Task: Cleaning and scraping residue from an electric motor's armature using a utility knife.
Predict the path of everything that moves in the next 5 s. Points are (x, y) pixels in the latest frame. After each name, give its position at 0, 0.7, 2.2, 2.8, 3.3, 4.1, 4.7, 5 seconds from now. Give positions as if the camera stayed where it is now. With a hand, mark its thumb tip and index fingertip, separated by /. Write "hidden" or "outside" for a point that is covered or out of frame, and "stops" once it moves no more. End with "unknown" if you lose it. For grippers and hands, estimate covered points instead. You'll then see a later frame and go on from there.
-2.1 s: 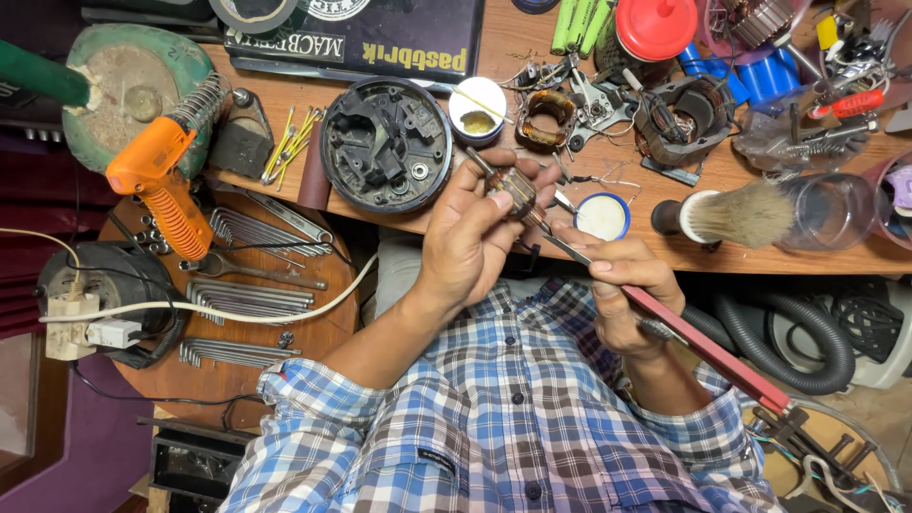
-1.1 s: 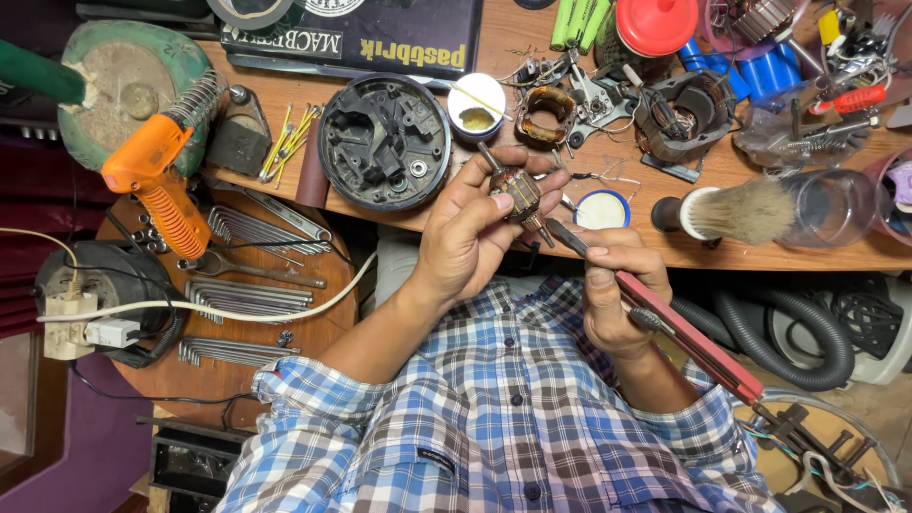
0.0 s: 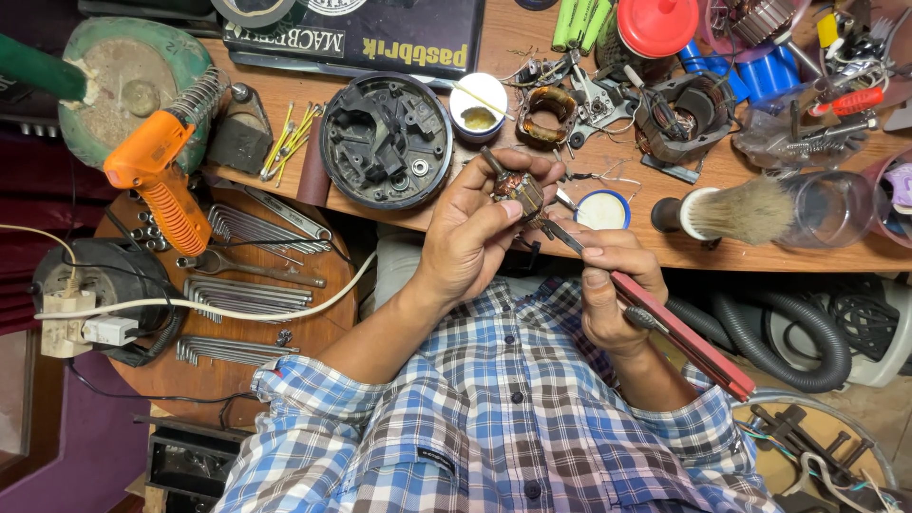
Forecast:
small motor armature with copper windings: (523, 195) (520, 196) (542, 227) stops
red utility knife: (660, 315) (649, 327) (692, 277) (695, 286) stops
left hand: (520, 208)/(525, 160) (513, 204)/(524, 159) (554, 250)/(518, 227) (556, 249)/(521, 232) (559, 250)/(522, 226) (556, 248)/(523, 230) stops
right hand: (596, 268)/(593, 261) (582, 278)/(581, 269) (645, 234)/(639, 222) (630, 241)/(627, 236) (616, 241)/(622, 235) (611, 248)/(612, 242) stops

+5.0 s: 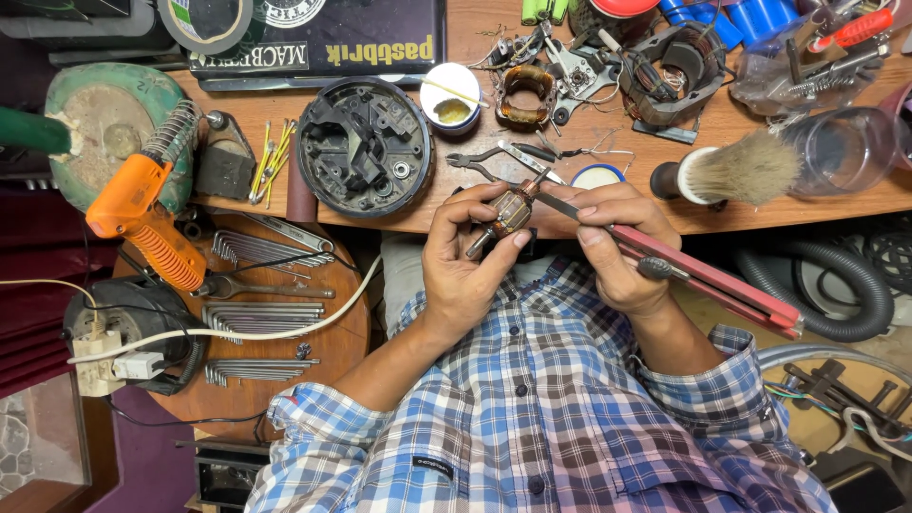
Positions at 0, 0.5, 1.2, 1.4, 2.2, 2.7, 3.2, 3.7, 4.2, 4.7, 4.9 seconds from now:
small motor armature with copper windings: (512, 208) (500, 205) (481, 200) (478, 201) stops
red utility knife: (670, 264) (677, 267) (654, 273) (647, 278) (619, 301) (619, 297) (606, 306) (591, 311) (588, 307) (584, 302) (583, 301)
left hand: (522, 234)/(488, 217) (510, 228)/(482, 209) (481, 225)/(449, 176) (477, 224)/(447, 175) (469, 217)/(452, 134) (471, 212)/(451, 133) (469, 208)/(454, 136) (464, 199)/(465, 141) (468, 192)/(468, 149) stops
right hand: (580, 224)/(582, 217) (593, 229)/(597, 220) (572, 246)/(578, 235) (564, 251)/(570, 241) (546, 259)/(551, 253) (548, 255)/(551, 248) (531, 261)/(535, 254) (529, 263)/(531, 254) (525, 254)/(527, 246) (519, 251)/(519, 244) (519, 251)/(519, 244)

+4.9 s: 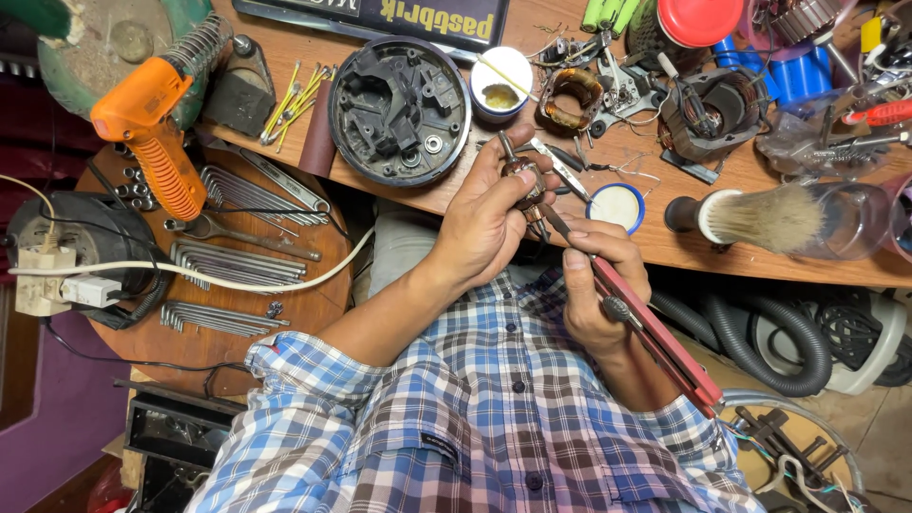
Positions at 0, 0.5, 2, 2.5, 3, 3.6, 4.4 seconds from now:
small motor armature with copper windings: (526, 185) (525, 186) (521, 182) (524, 183) (525, 183) (527, 185) (563, 208)
red utility knife: (631, 309) (633, 308) (627, 310) (633, 306) (641, 308) (642, 309) (729, 266)
left hand: (530, 178)/(529, 133) (531, 178)/(528, 132) (527, 174)/(522, 129) (530, 176)/(525, 130) (529, 177)/(527, 129) (530, 185)/(527, 138) (567, 230)/(541, 182)
right hand: (575, 247)/(575, 240) (575, 245)/(577, 236) (565, 248)/(566, 241) (575, 249)/(578, 242) (585, 254)/(589, 248) (596, 257)/(599, 252) (639, 244)/(657, 220)

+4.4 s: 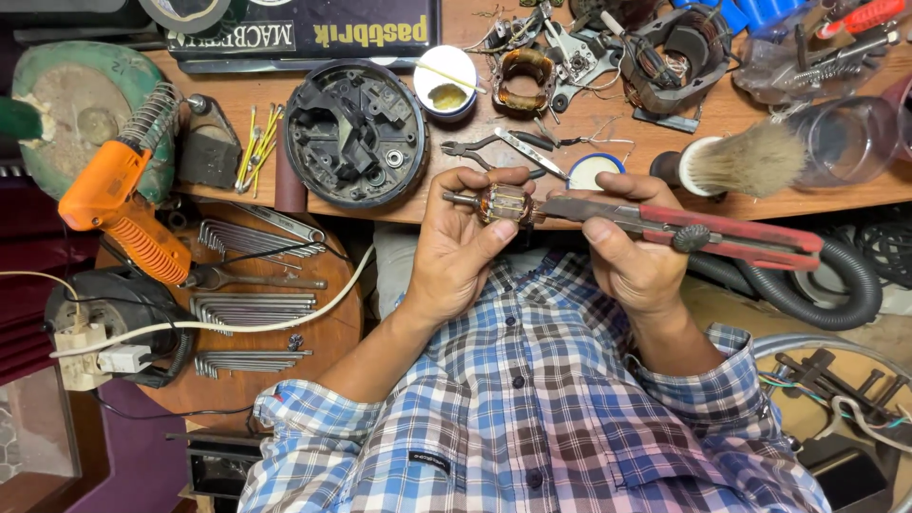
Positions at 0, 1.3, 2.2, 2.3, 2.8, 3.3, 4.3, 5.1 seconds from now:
red utility knife: (687, 228) (696, 243) (691, 272) (691, 263) (687, 278) (687, 282) (680, 284) (693, 259)
right hand: (595, 224)/(610, 196) (589, 230)/(594, 219) (573, 235)/(576, 228) (576, 230)/(578, 222) (573, 239)/(574, 234) (578, 237)/(579, 232) (572, 241)/(575, 233) (605, 241)/(606, 231)

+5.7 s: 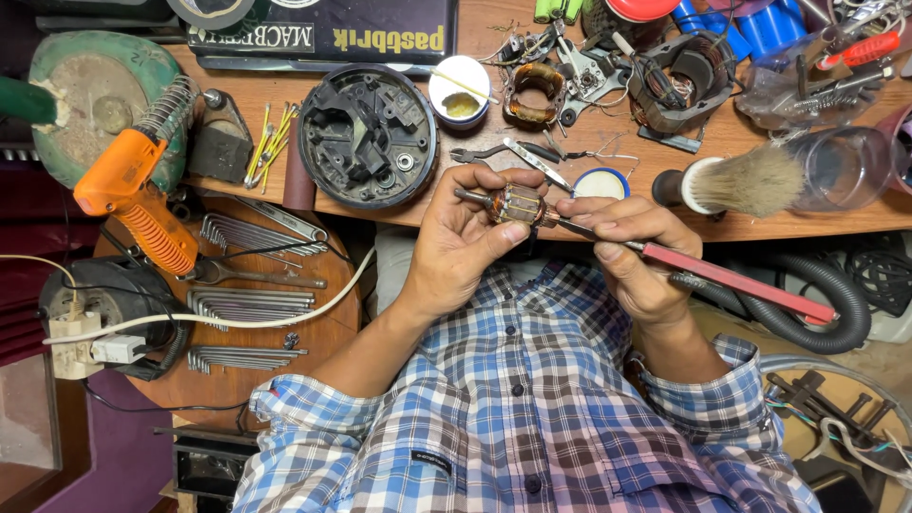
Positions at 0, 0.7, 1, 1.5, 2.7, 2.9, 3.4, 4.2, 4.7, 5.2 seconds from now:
small motor armature with copper windings: (519, 207) (517, 207) (515, 208) (503, 204) (508, 211) (508, 212) (506, 214) (488, 212) (472, 204) (470, 207)
red utility knife: (698, 269) (698, 273) (698, 274) (722, 277) (691, 275) (690, 276) (794, 276) (671, 52) (575, 67) (586, 74)
left hand: (518, 229)/(496, 184) (520, 228)/(498, 183) (517, 230)/(495, 184) (508, 227)/(481, 181) (512, 236)/(486, 193) (513, 236)/(487, 191) (499, 214)/(493, 186) (484, 216)/(465, 199) (466, 204)/(451, 196) (466, 208)/(450, 197)
right hand: (603, 247)/(605, 235) (598, 248)/(603, 237) (600, 251)/(605, 241) (629, 250)/(634, 237) (594, 250)/(599, 239) (594, 250)/(598, 239) (665, 271)/(666, 267) (677, 130)/(682, 123) (622, 87)/(596, 66) (627, 92)/(608, 72)

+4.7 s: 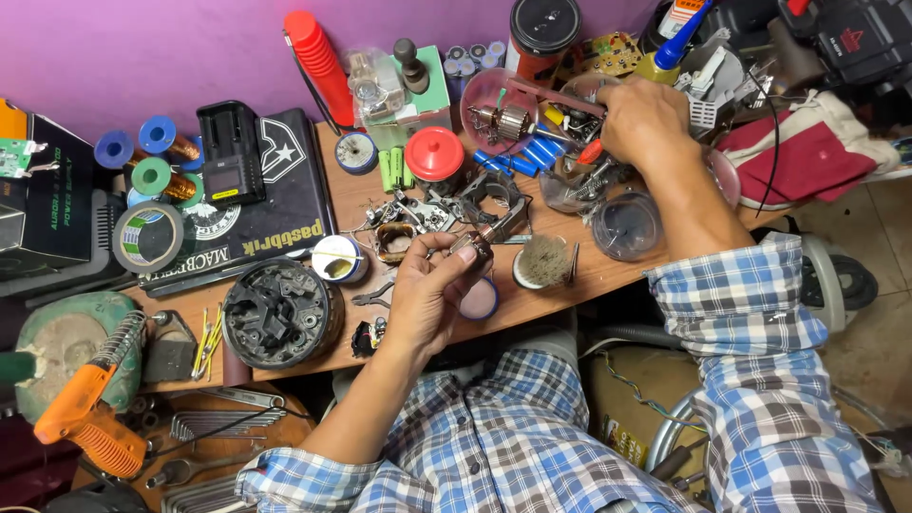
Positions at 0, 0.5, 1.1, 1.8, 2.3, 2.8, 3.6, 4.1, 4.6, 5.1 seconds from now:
small motor armature with copper windings: (473, 252) (471, 256) (501, 291) (519, 345) (525, 341) (520, 342) (530, 343) (535, 338) (535, 339) (546, 351)
red utility knife: (577, 104) (589, 108) (677, 139) hidden hidden hidden hidden hidden hidden hidden
left hand: (467, 253)/(451, 243) (467, 258)/(450, 244) (494, 303)/(480, 280) (522, 378)/(503, 331) (524, 374)/(511, 332) (524, 374)/(510, 326) (540, 382)/(527, 324) (536, 373)/(524, 312) (537, 372)/(525, 311) (549, 370)/(551, 321)
right hand: (626, 123)/(598, 100) (630, 126)/(611, 103) (633, 277)/(633, 249) (553, 353)/(550, 311) (575, 338)/(574, 328) (576, 341)/(573, 333) (588, 334)/(577, 343) (592, 339)/(581, 337) (591, 338)/(585, 331) (599, 336)/(593, 328)

